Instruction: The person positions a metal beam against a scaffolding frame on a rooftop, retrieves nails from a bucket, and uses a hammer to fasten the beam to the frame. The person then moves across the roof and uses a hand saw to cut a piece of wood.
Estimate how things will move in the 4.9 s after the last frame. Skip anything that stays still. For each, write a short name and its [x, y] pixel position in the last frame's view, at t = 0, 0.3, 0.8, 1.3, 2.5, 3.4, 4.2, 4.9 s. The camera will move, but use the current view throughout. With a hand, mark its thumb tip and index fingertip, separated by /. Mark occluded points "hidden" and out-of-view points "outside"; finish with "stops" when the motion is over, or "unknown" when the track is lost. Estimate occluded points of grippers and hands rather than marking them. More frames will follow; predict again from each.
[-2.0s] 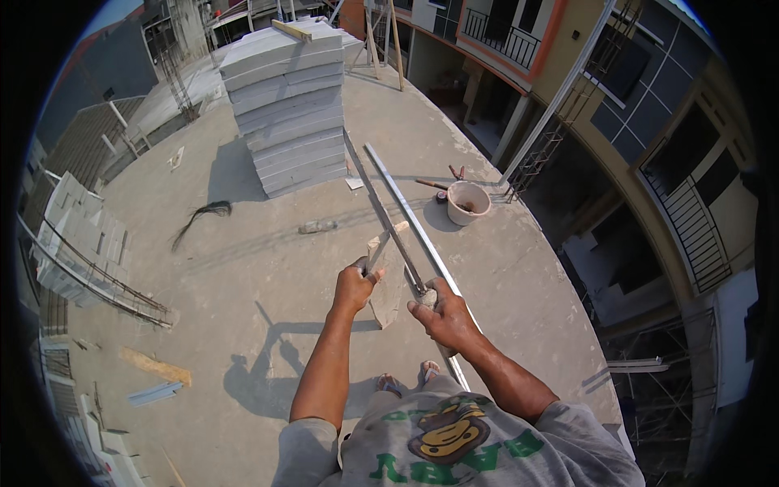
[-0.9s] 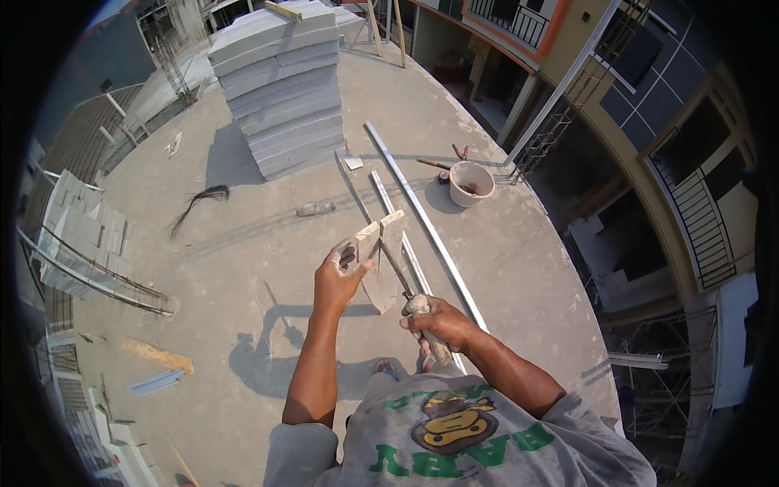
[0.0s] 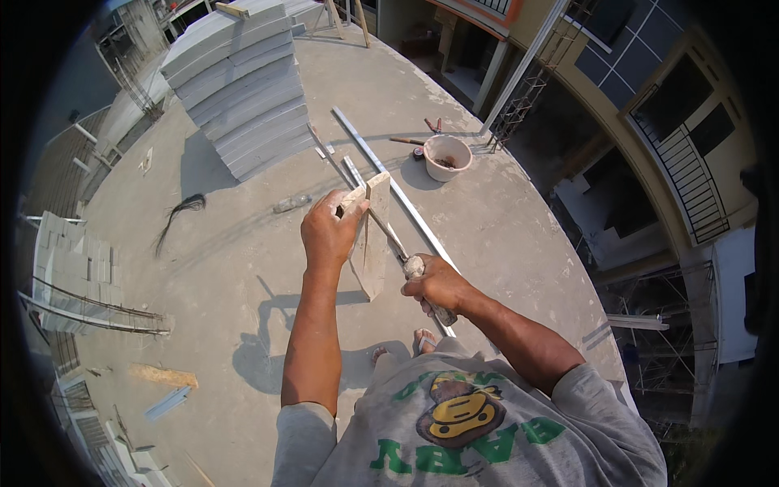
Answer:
long machete with wrapped handle: [376, 217] [340, 179] [373, 213] [476, 278] [454, 158] [324, 237] [258, 278] [239, 297]
tapered wooden plank: [369, 237] [352, 244] [353, 255] [270, 277] [371, 214] [260, 262] [280, 296] [281, 288]
left hand: [365, 205]/[351, 200] [338, 215]/[324, 217] [343, 242]/[332, 237] [122, 293]/[128, 273] [362, 253]/[273, 228] [269, 272]/[254, 265] [266, 297]/[252, 292] [265, 288]/[258, 287]
right hand: [407, 289]/[410, 279] [395, 285]/[399, 267] [404, 304]/[410, 289] [457, 297]/[454, 299] [406, 240]/[427, 204] [358, 308]/[354, 280] [315, 337]/[322, 323] [292, 324]/[297, 300]

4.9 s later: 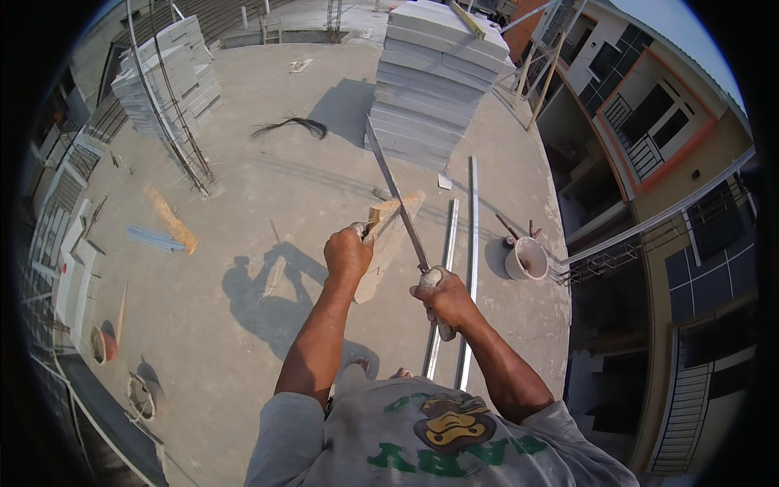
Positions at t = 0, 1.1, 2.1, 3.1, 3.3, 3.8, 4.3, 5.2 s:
long machete with wrapped handle: [405, 217] [430, 219] [427, 219] [394, 208] [415, 189] [400, 176] [359, 163] [434, 183]
tapered wooden plank: [385, 243] [405, 241] [411, 232] [393, 223] [410, 209] [407, 189] [384, 193] [429, 203]
left hand: [374, 233]/[367, 228] [412, 217]/[397, 202] [412, 154]/[402, 170] [337, 161]/[318, 160] [383, 226]/[368, 192] [402, 176]/[378, 165] [374, 152]/[346, 147] [438, 165]/[427, 165]
right hand: [431, 268]/[443, 256] [439, 293]/[441, 291] [456, 295]/[458, 285] [437, 281]/[446, 277] [439, 264]/[446, 260] [404, 248]/[405, 236] [344, 221]/[357, 217] [419, 248]/[425, 244]

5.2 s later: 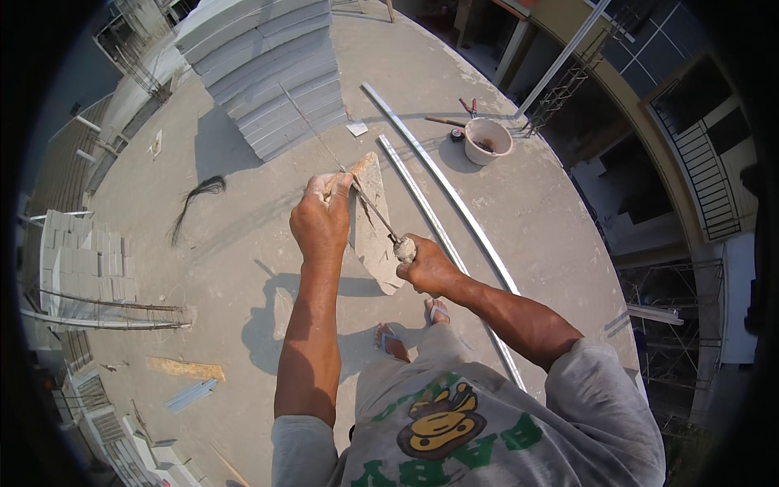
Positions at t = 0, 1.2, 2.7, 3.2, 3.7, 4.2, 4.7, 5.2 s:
long machete with wrapped handle: [357, 187] [352, 211] [330, 224] [412, 171] [399, 205] [445, 206] [461, 199] [474, 167]
tapered wooden plank: [372, 228] [370, 239] [353, 248] [414, 211] [405, 231] [424, 229] [446, 226] [450, 196]
left hand: [346, 179]/[334, 184] [330, 191]/[322, 217] [337, 238]/[319, 244] [416, 189]/[398, 189] [393, 214]/[382, 212] [433, 237]/[420, 228] [440, 248]/[432, 233] [448, 221]/[438, 214]
right hand: [399, 271]/[400, 259] [423, 289]/[417, 276] [411, 294]/[406, 285] [491, 228]/[486, 218] [452, 303]/[454, 295] [488, 303]/[493, 298] [514, 280]/[513, 269] [549, 251]/[550, 242]

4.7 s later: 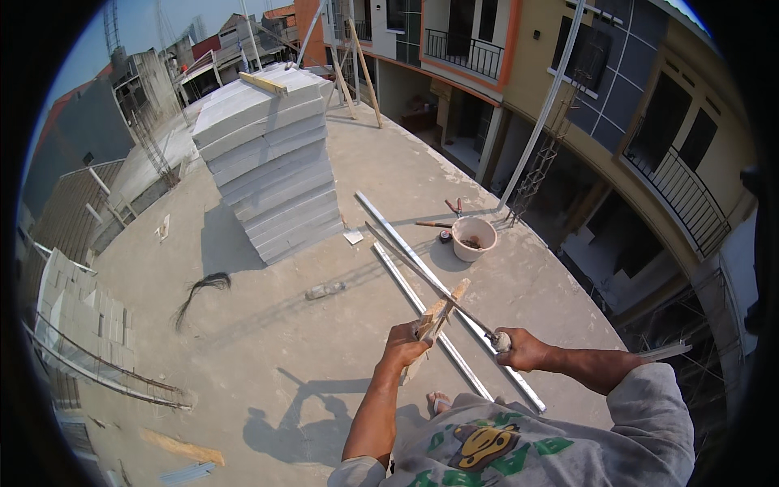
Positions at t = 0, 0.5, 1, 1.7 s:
long machete with wrapped handle: [446, 297] [453, 268] [425, 302] [460, 307]
tapered wooden plank: [436, 321] [437, 296] [414, 326] [446, 323]
left hand: [432, 341]/[424, 329] [437, 317]/[428, 312] [420, 337]/[409, 334] [444, 339]/[434, 338]
right hand: [499, 358]/[498, 349] [525, 327]/[526, 319] [483, 379]/[486, 377] [527, 369]/[527, 358]

